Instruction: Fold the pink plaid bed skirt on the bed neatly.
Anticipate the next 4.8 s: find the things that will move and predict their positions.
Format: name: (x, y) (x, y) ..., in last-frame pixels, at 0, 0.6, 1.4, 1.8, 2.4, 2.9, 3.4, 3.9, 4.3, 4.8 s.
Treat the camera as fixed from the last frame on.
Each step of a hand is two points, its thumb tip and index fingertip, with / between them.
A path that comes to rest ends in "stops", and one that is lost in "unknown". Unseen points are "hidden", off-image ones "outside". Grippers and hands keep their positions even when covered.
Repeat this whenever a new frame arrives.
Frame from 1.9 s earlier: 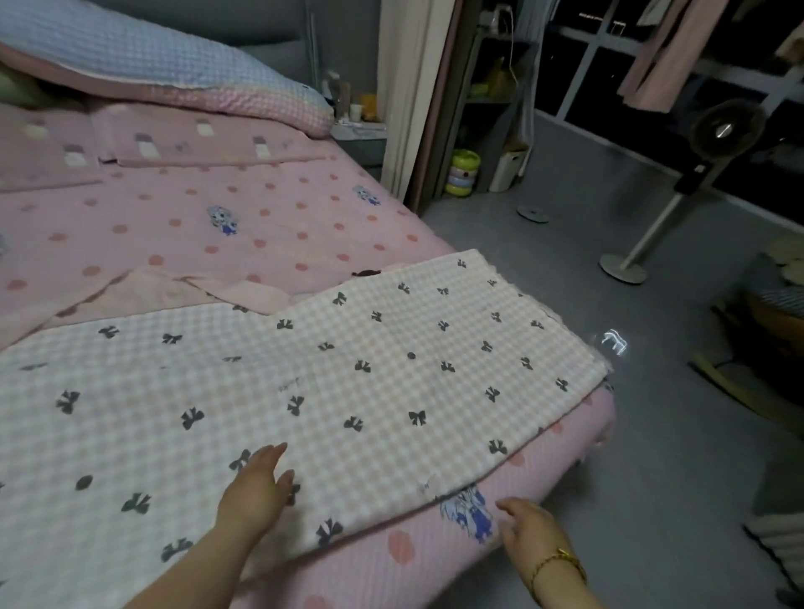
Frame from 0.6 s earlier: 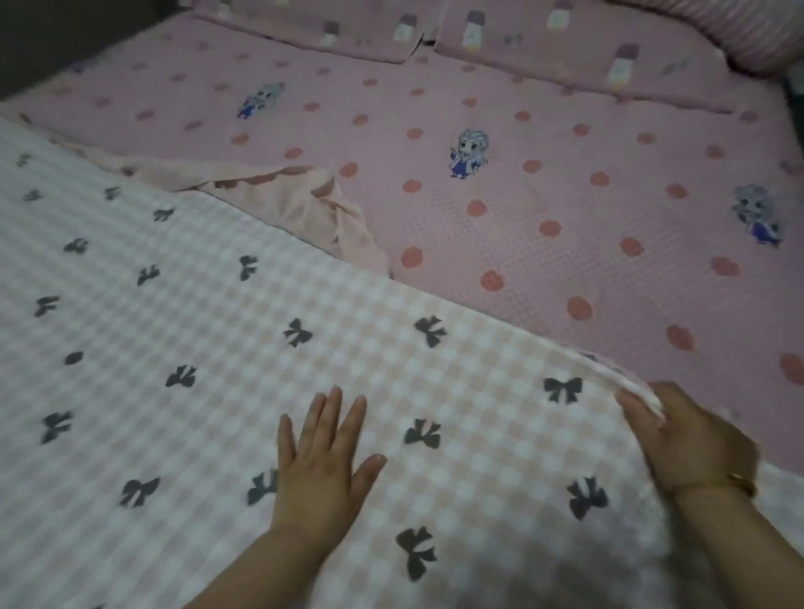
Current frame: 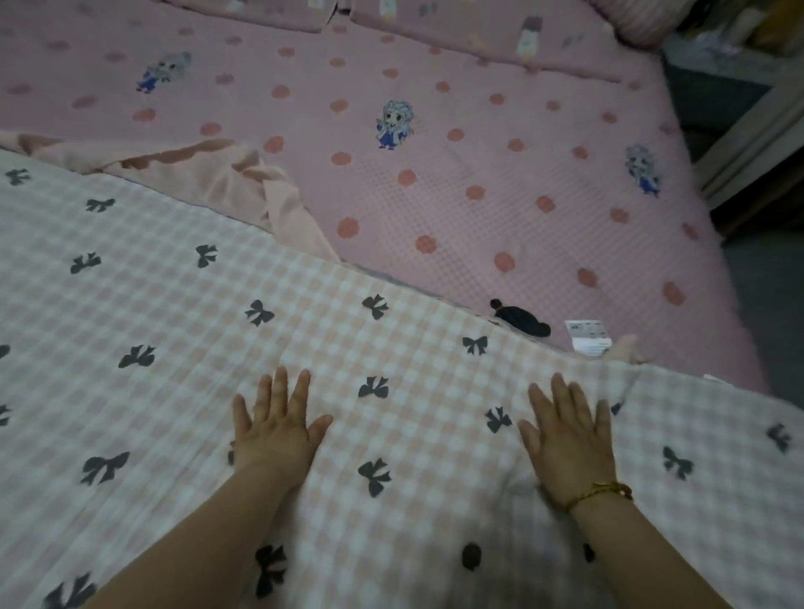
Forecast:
pink plaid bed skirt with bows: (314, 414) (433, 494) (493, 510) (466, 479) (410, 463) (366, 488) (450, 546) (611, 597) (688, 584) (459, 491)
left hand: (326, 400)/(297, 358) outside outside/(723, 564) (710, 568)/(644, 515) (701, 564)/(657, 499) outside outside outside outside outside
right hand: (523, 408)/(533, 369) outside outside (753, 440)/(771, 394) (724, 436)/(728, 402) outside outside outside outside outside/(798, 340)

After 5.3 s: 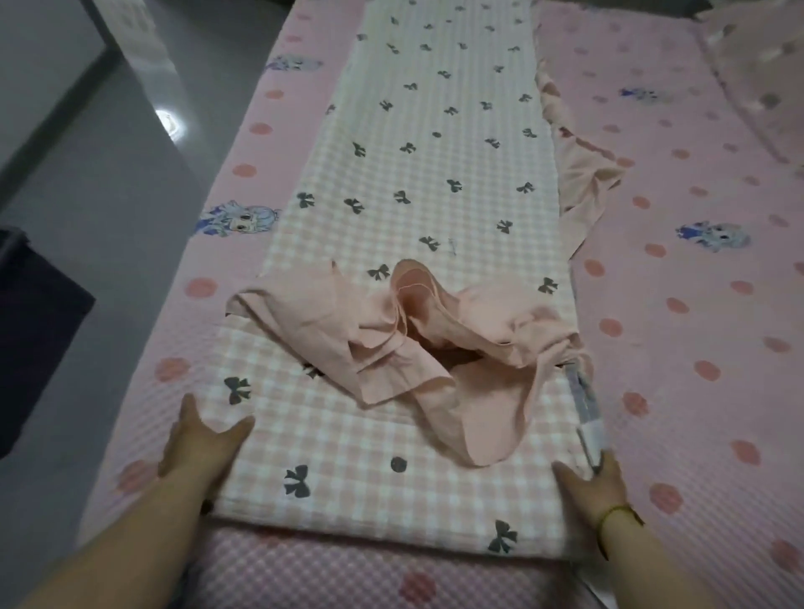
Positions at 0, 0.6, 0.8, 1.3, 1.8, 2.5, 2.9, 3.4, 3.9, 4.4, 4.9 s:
pink plaid bed skirt with bows: (421, 270) (416, 290) (424, 296) (430, 409) (427, 414) outside (503, 369) (454, 251) (485, 218) (504, 230) (496, 204)
left hand: (252, 415)/(190, 391) (226, 420)/(206, 436) (210, 456)/(186, 464) outside outside/(286, 605) outside (274, 502)/(273, 479) (396, 331)/(376, 316) (555, 297)/(543, 287) (565, 289)/(553, 268) (554, 257)/(556, 223)
right hand: (549, 463)/(592, 452) (561, 462)/(582, 464) (566, 472)/(593, 472) outside outside outside (686, 562)/(672, 595) (535, 386)/(545, 360) (619, 342)/(641, 323) (607, 352)/(602, 337) (612, 254)/(619, 252)

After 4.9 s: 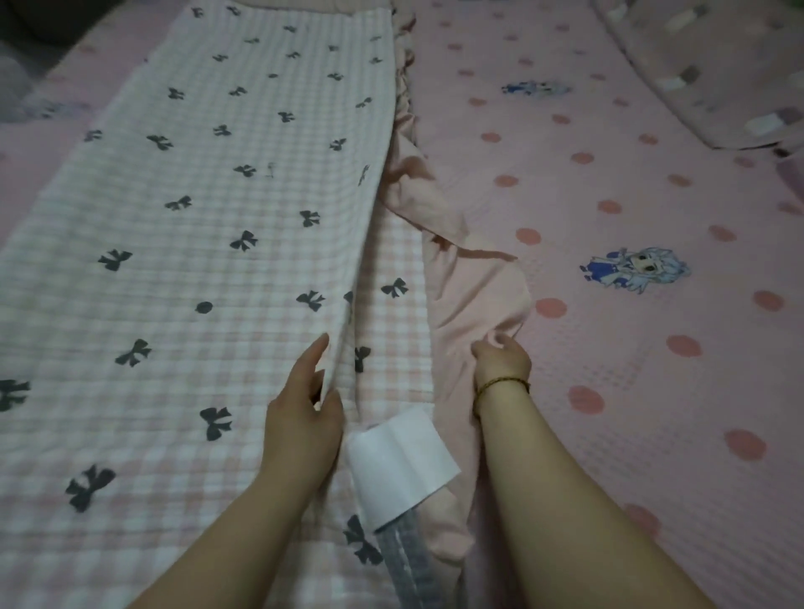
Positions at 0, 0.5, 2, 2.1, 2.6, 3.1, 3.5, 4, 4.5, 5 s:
pink plaid bed skirt with bows: (232, 301) (219, 303) (211, 365) (214, 362) (144, 436) (38, 516) (42, 511) outside hidden hidden
left hand: (336, 385)/(332, 324) (298, 386)/(286, 329) (367, 467)/(343, 452) (327, 465)/(308, 471) outside/(167, 603) outside outside outside unknown
right hand: (472, 336)/(492, 324) (340, 373)/(332, 349) (403, 495)/(428, 416) (370, 536)/(385, 469) (385, 592)/(388, 510) outside outside outside unknown

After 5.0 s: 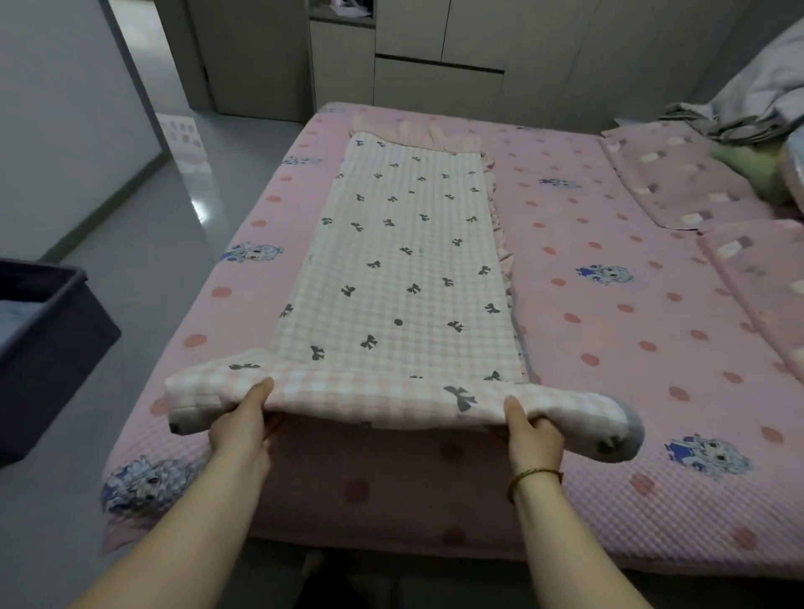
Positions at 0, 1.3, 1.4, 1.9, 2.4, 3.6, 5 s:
pink plaid bed skirt with bows: (402, 295) (396, 273) (395, 272) (401, 271) (398, 272) (409, 359) (402, 264)
left hand: (274, 380)/(267, 384) (305, 287)/(276, 295) (297, 294)/(283, 295) (299, 291)/(270, 296) (333, 349)/(335, 372) (314, 448)/(306, 445) (347, 312)/(335, 306)
right hand: (508, 397)/(504, 410) (481, 325)/(523, 320) (484, 328)/(517, 334) (499, 341)/(523, 337) (440, 374)/(433, 389) (484, 464)/(482, 476) (453, 345)/(454, 348)

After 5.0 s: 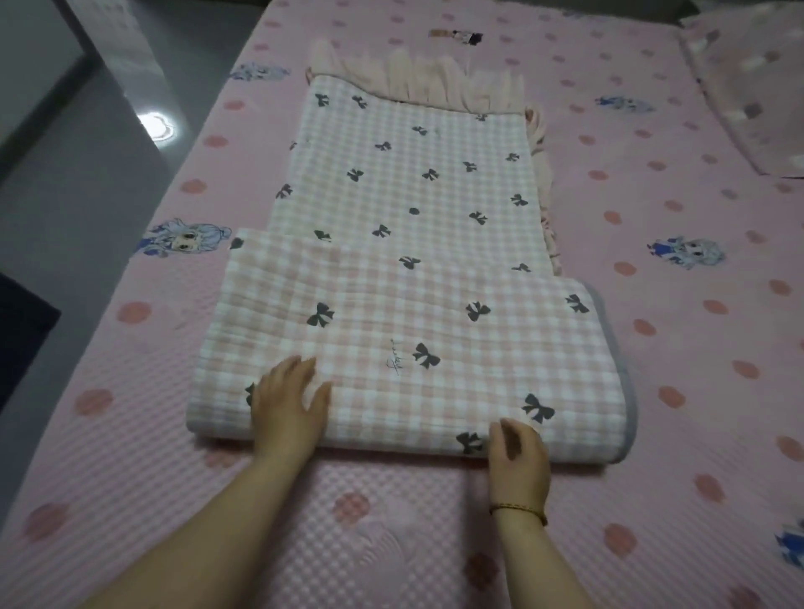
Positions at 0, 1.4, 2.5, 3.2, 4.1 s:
pink plaid bed skirt with bows: (412, 283) (427, 457) (411, 278) (412, 279) (402, 496)
left hand: (323, 373)/(305, 354) outside/(289, 602) (346, 322)/(316, 279) (330, 357)/(325, 373) outside/(255, 597)
right hand: (494, 424)/(494, 421) outside (481, 343)/(478, 301) (487, 371)/(484, 381) outside

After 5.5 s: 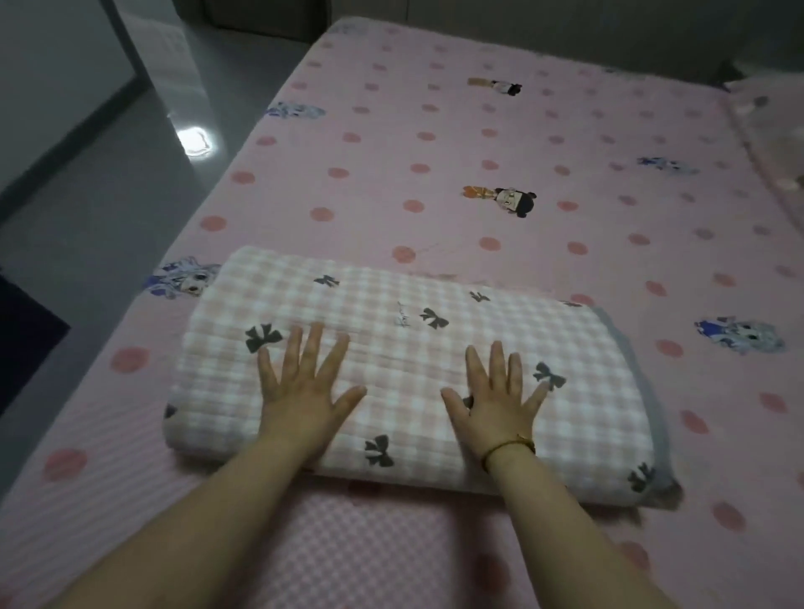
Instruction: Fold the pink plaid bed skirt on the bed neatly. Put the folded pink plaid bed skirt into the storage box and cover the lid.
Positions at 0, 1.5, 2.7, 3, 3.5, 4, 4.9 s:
pink plaid bed skirt with bows: (412, 377) (404, 377) (475, 491) (484, 455) (482, 465) (420, 529) hidden
left hand: (371, 374)/(340, 318) (281, 337)/(242, 350) (408, 405)/(374, 365) (440, 412)/(386, 349) (427, 412)/(402, 386) (297, 523)/(258, 478) unknown
right hand: (446, 382)/(472, 340) (543, 376)/(574, 380) (523, 536)/(588, 547) (538, 477)/(605, 499) (536, 495)/(584, 486) (503, 561)/(568, 482) outside

